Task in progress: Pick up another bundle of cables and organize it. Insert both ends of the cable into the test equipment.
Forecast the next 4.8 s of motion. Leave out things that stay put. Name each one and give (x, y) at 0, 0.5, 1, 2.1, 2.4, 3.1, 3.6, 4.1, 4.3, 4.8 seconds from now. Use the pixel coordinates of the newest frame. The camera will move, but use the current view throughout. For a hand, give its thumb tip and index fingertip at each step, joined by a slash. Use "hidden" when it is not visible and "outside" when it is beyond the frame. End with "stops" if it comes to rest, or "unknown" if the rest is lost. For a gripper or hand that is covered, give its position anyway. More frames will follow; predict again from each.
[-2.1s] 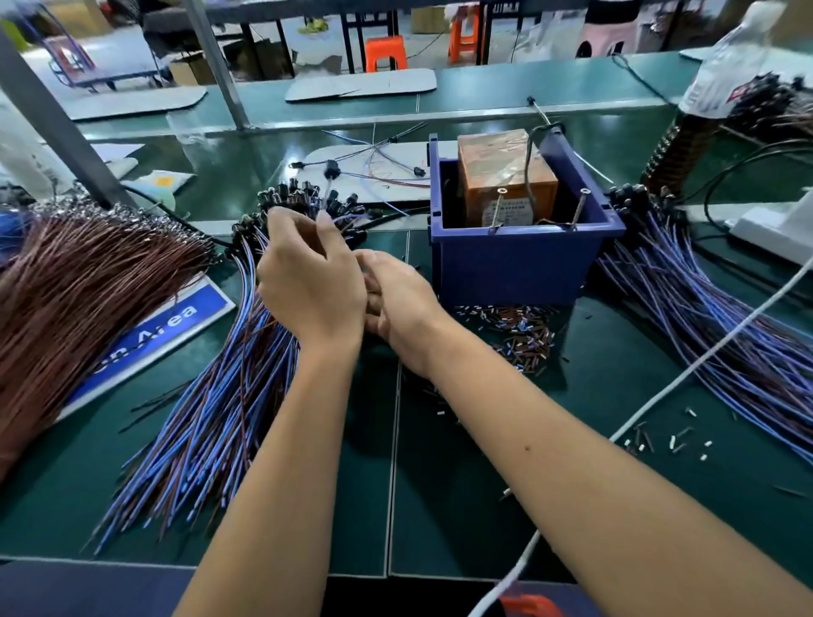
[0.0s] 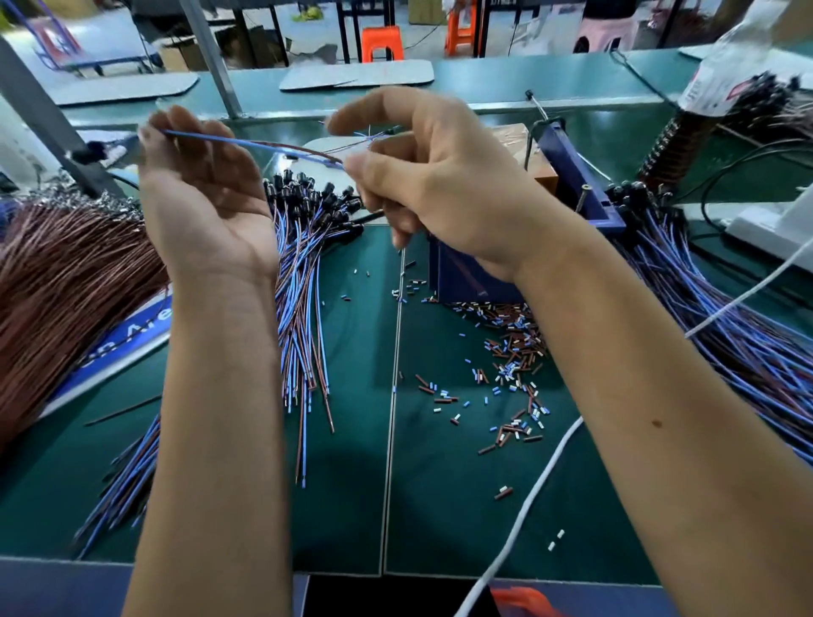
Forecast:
blue and brown cable with small bulb: (241, 142) (451, 310) (513, 316) (474, 360) (468, 352) (483, 356) (475, 329) (483, 338) stops
right hand: (358, 171)/(345, 151) (526, 263)/(528, 271) (533, 284)/(545, 289) (550, 264)/(553, 265) (546, 269)/(552, 288) (523, 278)/(522, 268) (591, 237)/(596, 234) (606, 235)/(602, 215) stops

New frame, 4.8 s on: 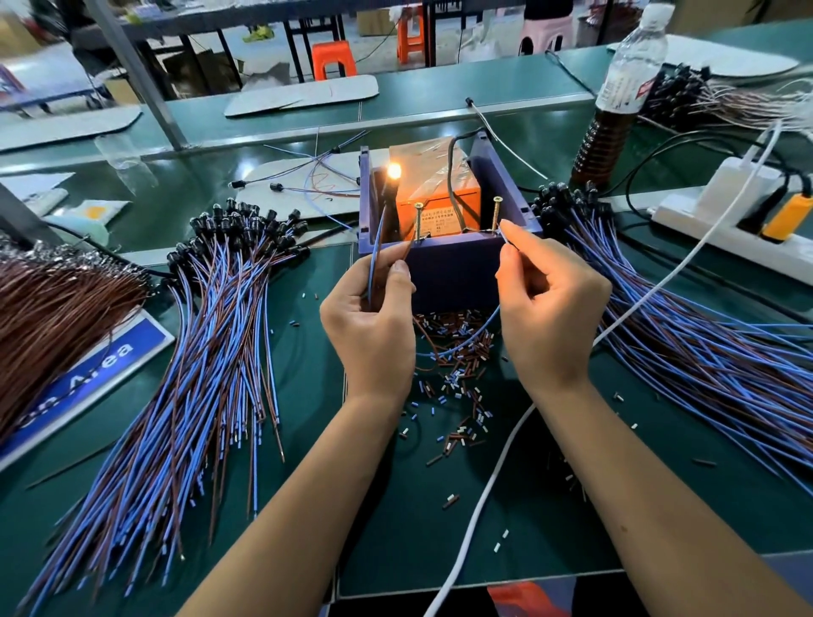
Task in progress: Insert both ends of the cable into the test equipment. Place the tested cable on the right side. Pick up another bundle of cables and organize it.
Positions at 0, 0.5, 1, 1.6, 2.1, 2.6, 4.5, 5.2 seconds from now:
blue and brown cable with small bulb: (426, 354) (519, 370) (802, 333) (655, 284) (636, 307) hidden hidden hidden
blue and brown cable with small bulb: hidden hidden hidden hidden hidden hidden (329, 232) (460, 314)
left hand: (396, 265)/(408, 247) (511, 256)/(538, 250) (699, 296)/(742, 286) (608, 225)/(619, 245) (611, 240)/(582, 271) (482, 272)/(462, 314) (222, 142)/(231, 139) (448, 250)/(438, 286)
right hand: (519, 244)/(513, 223) (616, 247)/(617, 221) outside (691, 284)/(698, 302) (645, 329)/(674, 329) (494, 287)/(507, 300) (370, 349)/(368, 357) (505, 280)/(488, 289)

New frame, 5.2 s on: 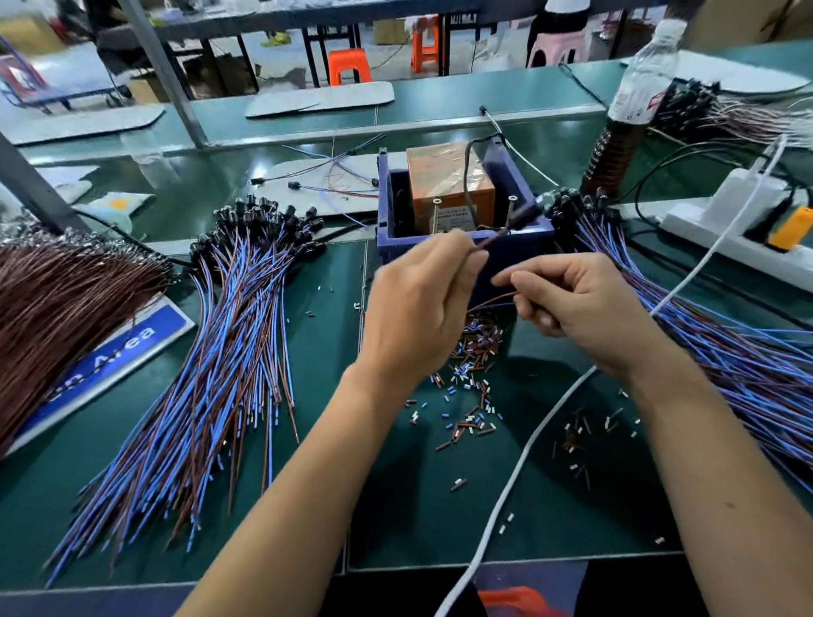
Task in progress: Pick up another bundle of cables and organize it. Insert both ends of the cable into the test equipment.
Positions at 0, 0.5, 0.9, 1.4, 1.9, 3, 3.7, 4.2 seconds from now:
blue and brown cable with small bulb: (473, 307) (402, 271) (349, 286) (460, 325) (481, 297) (449, 268) (445, 356) (447, 352)
left hand: (465, 242)/(453, 278) (332, 217)/(378, 241) (232, 210)/(287, 233) (449, 254)/(455, 274) (493, 302)/(493, 304) (456, 275)/(455, 282) (423, 258)/(421, 242) (409, 268)/(421, 240)
right hand: (516, 277)/(500, 285) (401, 294)/(421, 285) (457, 274)/(467, 287) (499, 297)/(503, 301) (506, 294)/(509, 292) (529, 271)/(532, 262) (524, 260)/(527, 263) (532, 242)/(528, 222)

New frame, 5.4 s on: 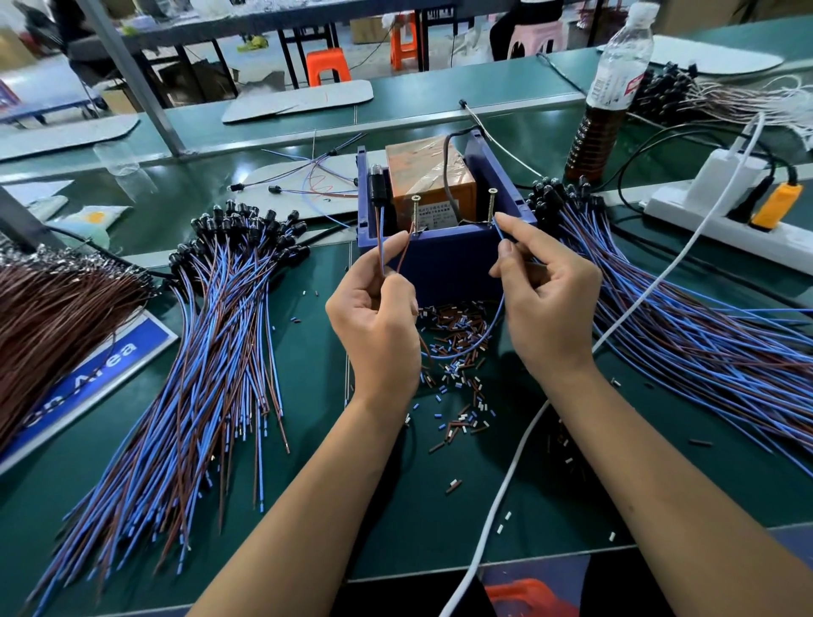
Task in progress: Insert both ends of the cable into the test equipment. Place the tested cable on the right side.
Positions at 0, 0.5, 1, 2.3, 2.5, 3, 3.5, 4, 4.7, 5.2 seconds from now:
blue and brown cable with small bulb: (432, 356) (437, 359) (436, 357) (477, 354) (594, 370) (787, 308) (681, 229) (668, 271) hidden hidden
left hand: (397, 284)/(405, 241) (415, 283)/(408, 230) (410, 283)/(412, 228) (433, 268)/(453, 224) (619, 248)/(638, 250) (705, 281)/(720, 262) (636, 180)/(662, 165) (601, 212)/(602, 234) (491, 301)/(482, 314) (236, 275)/(206, 279)
right hand: (511, 240)/(505, 215) (512, 240)/(504, 214) (516, 240)/(507, 213) (563, 246)/(571, 209) (711, 260)/(739, 226) outside (711, 245)/(713, 235) (739, 275)/(746, 291) (506, 292)/(507, 292) (287, 354)/(295, 325)

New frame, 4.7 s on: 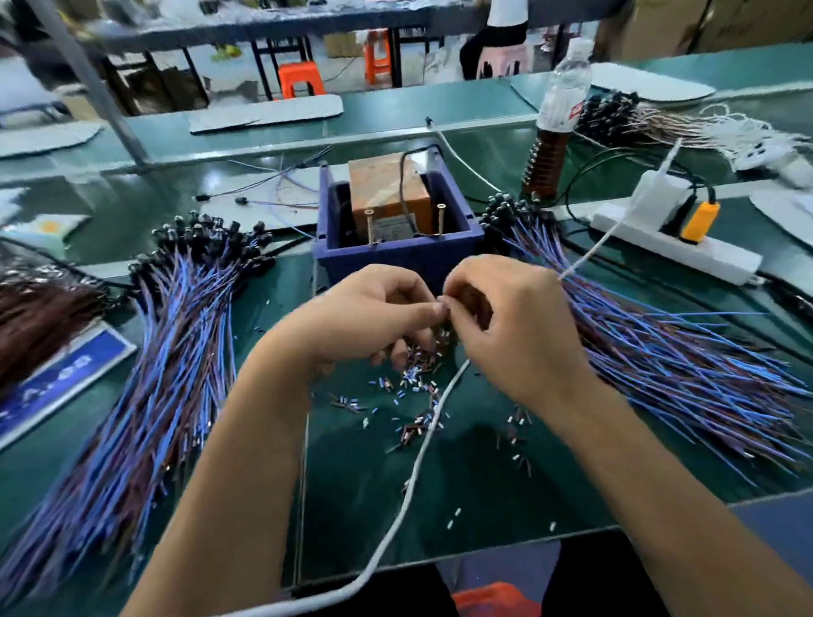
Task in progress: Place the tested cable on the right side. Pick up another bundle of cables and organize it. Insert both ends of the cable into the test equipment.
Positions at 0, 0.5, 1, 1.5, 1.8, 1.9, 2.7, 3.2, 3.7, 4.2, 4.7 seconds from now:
blue and brown cable with small bulb: hidden hidden (183, 250) (192, 356) (179, 358) (180, 356) (243, 298) (327, 119) (424, 276) (403, 290) (397, 295)
left hand: (439, 309)/(431, 322) (193, 287)/(162, 291) (112, 209)/(132, 214) (222, 274)/(235, 312) (237, 282)/(229, 302) (245, 286)/(236, 305) (202, 249)/(176, 250) unknown
right hand: (452, 301)/(452, 300) (245, 365)/(254, 336) (226, 346)/(239, 352) (249, 277)/(224, 308) (230, 304)/(209, 319) (226, 299)/(209, 315) (295, 214)/(271, 253) (348, 126)/(341, 137) (418, 291)/(424, 305) (441, 288)/(439, 289) (437, 290)/(436, 300)

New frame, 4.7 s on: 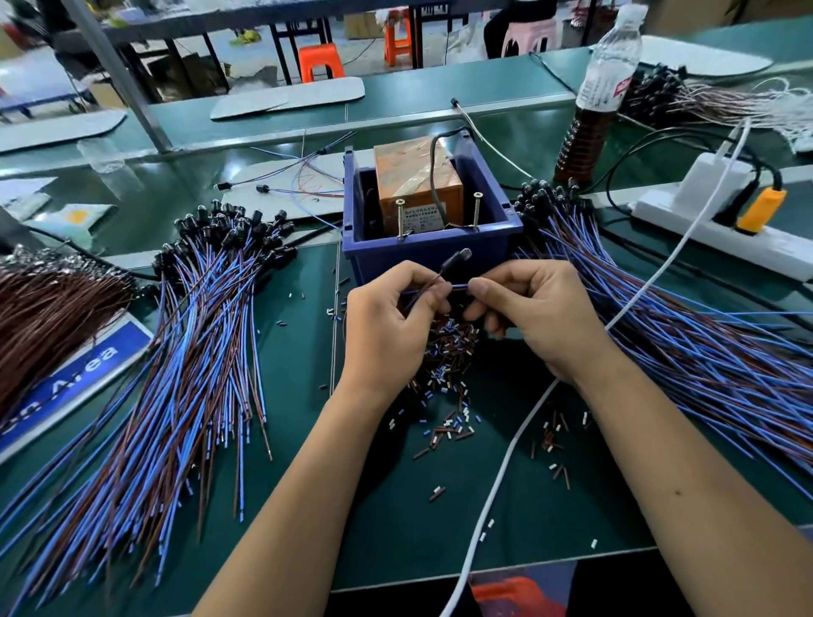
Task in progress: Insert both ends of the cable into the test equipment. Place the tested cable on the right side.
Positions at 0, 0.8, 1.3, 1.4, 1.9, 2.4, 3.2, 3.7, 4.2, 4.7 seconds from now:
blue and brown cable with small bulb: (429, 290) (429, 292) (403, 284) (401, 282) (414, 288) (406, 295) (419, 302) (483, 315) (789, 351) (689, 261)
left hand: (440, 284)/(445, 292) (442, 283)/(443, 295) (420, 269)/(421, 284) (418, 260)/(420, 280) (435, 265)/(438, 283) (375, 259)/(380, 249) (383, 256)/(398, 254) (458, 222)/(477, 233) (746, 305)/(776, 283) (640, 204)/(662, 188)
right hand: (472, 285)/(471, 295) (468, 278)/(468, 290) (483, 267)/(479, 262) (455, 283)/(453, 268) (455, 274)/(452, 271) (500, 233)/(490, 234) (506, 231)/(491, 221) (588, 239)/(594, 221) outside (729, 279)/(719, 316)

